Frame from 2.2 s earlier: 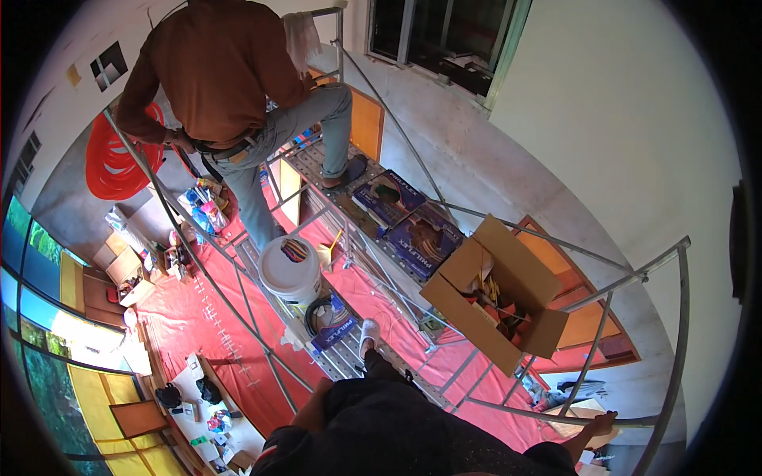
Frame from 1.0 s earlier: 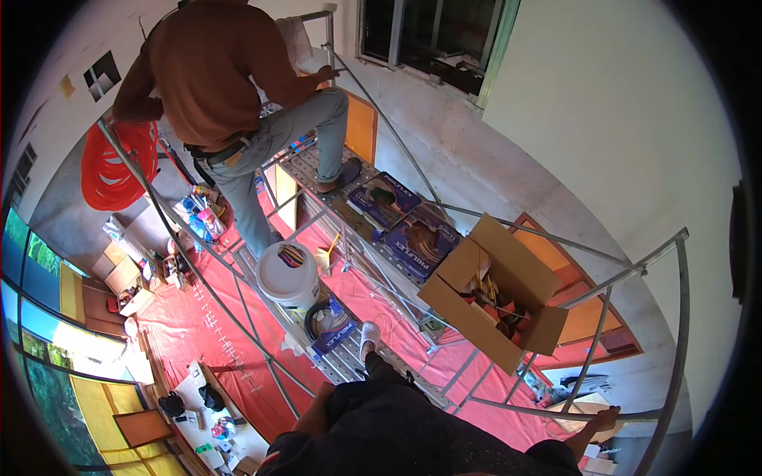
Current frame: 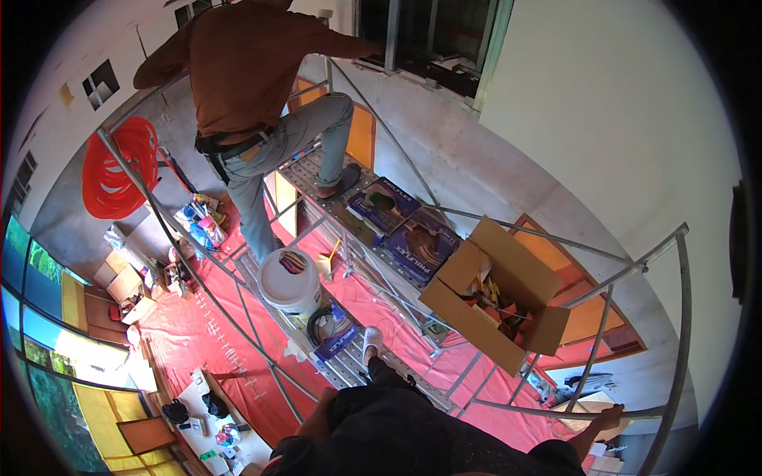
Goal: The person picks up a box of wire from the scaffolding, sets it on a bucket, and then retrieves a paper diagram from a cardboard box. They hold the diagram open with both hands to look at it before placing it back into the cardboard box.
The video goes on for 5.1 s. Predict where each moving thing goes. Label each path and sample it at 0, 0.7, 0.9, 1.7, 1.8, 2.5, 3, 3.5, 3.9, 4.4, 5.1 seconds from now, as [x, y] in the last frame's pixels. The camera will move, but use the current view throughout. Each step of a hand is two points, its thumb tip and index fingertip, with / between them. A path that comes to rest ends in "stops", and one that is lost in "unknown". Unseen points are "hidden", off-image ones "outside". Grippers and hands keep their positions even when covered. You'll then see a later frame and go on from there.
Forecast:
left hand: [344, 394]/[339, 394] [343, 394]/[340, 395] [344, 394]/[340, 395] [323, 402]/[321, 403] [323, 398]/[318, 402] [303, 403]/[300, 408] [316, 425]/[312, 435] [283, 375]/[286, 390] [276, 372]/[284, 388] stops
right hand: [624, 404]/[616, 405] [624, 404]/[615, 406] [623, 404]/[615, 405] [620, 405]/[618, 404] [619, 408]/[619, 404] [613, 408]/[619, 407] [587, 417]/[594, 415] [392, 334]/[395, 338] [344, 331]/[350, 328] [323, 320]/[322, 312] [330, 315]/[325, 307]

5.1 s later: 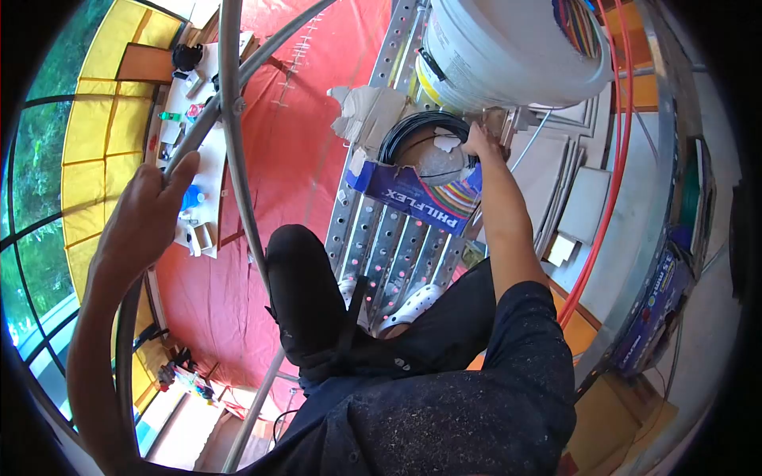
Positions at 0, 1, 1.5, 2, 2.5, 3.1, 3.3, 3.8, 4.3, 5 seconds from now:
torn purple Philflex box of black wire: [419, 164] [435, 200] [541, 116] [567, 25] [528, 18] [528, 42] [556, 63] [556, 78] [543, 61] [533, 91]
white plastic bucket with lid: [506, 50] [506, 50] [506, 50] [506, 50] [506, 50] [458, 104] [460, 120] [456, 135] [450, 127] [448, 161]
left hand: [192, 159]/[162, 203] [187, 159]/[172, 186] [177, 168]/[172, 209] [174, 168]/[172, 216] [187, 166]/[175, 191] [200, 170]/[188, 173] [195, 170]/[183, 175] [196, 149]/[196, 148] [194, 154]/[195, 153] [204, 171]/[204, 170]
right hand: [466, 147]/[476, 128] [497, 252]/[502, 238] [594, 219]/[594, 196] [566, 57]/[554, 48] [584, 87]/[540, 88] [571, 92]/[538, 76] [565, 113]/[537, 101] [561, 136]/[530, 115] [563, 119]/[536, 104] [573, 166]/[547, 141]

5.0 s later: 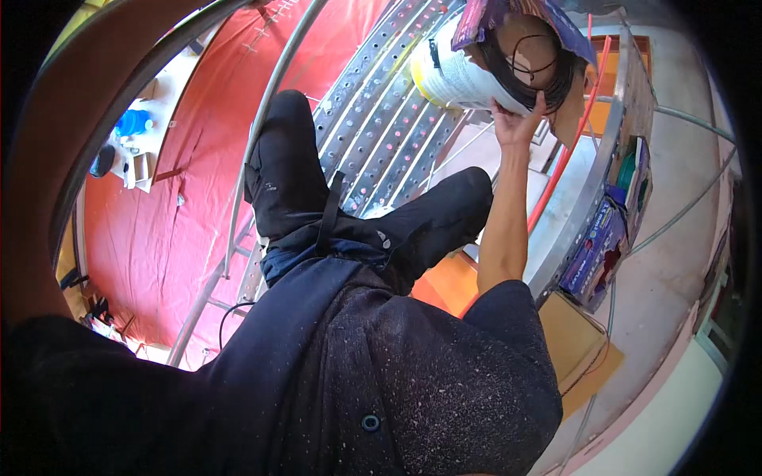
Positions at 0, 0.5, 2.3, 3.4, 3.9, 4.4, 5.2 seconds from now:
torn purple Philflex box of black wire: [527, 50] [520, 48] [480, 72] hidden [466, 126] [480, 135] [480, 135]
white plastic bucket with lid: [458, 74] [448, 72] [401, 120] hidden hidden hidden hidden
right hand: [545, 97]/[526, 86] [535, 83]/[519, 75] [512, 133]/[493, 113] unknown

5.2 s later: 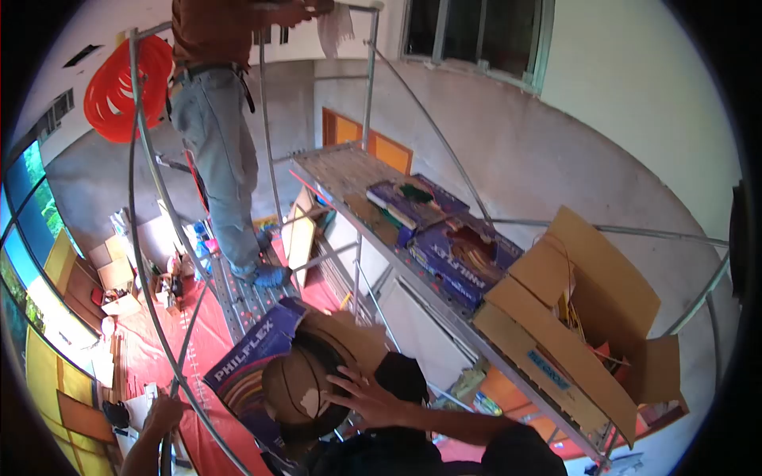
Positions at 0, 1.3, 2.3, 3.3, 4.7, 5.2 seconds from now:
left hand: [178, 400]/[174, 409] [238, 387]/[233, 413] [230, 373]/[217, 362] [225, 369]/[212, 365] [223, 367]/[211, 364] [193, 377]/[184, 359]
right hand: [344, 426]/[330, 389] [334, 429]/[335, 395] [297, 423]/[309, 402] [289, 400]/[291, 388] [293, 363]/[292, 351] [402, 380]/[416, 367]

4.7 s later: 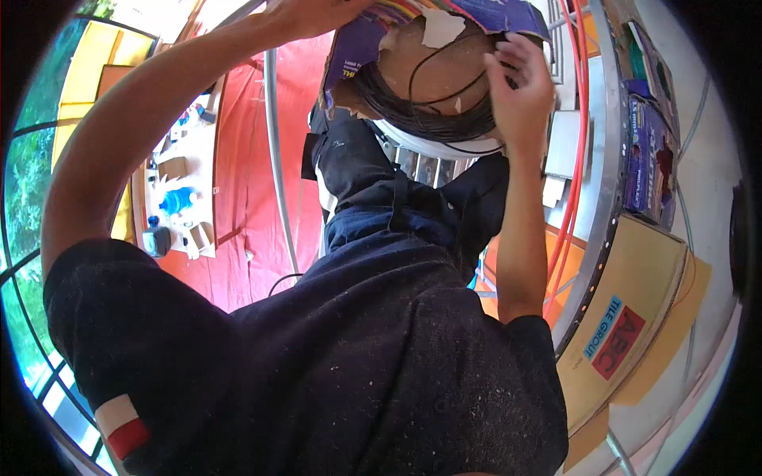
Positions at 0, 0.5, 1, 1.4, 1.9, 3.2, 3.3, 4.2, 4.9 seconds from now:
torn purple Philflex box of black wire: [435, 65] [408, 72] stops
left hand: outside outside [246, 19]/[261, 1] [240, 16]/[239, 10] [249, 9]/outside [261, 20]/[262, 9] [259, 22]/[262, 7] stops
right hand: [494, 55]/[506, 43] [536, 184]/[554, 187] [555, 211]/[548, 214] [562, 245]/[550, 241] [553, 281]/[543, 273] [460, 203]/[485, 188] [457, 196]/[484, 182] [405, 209]/[409, 206] [405, 207]/[409, 202]

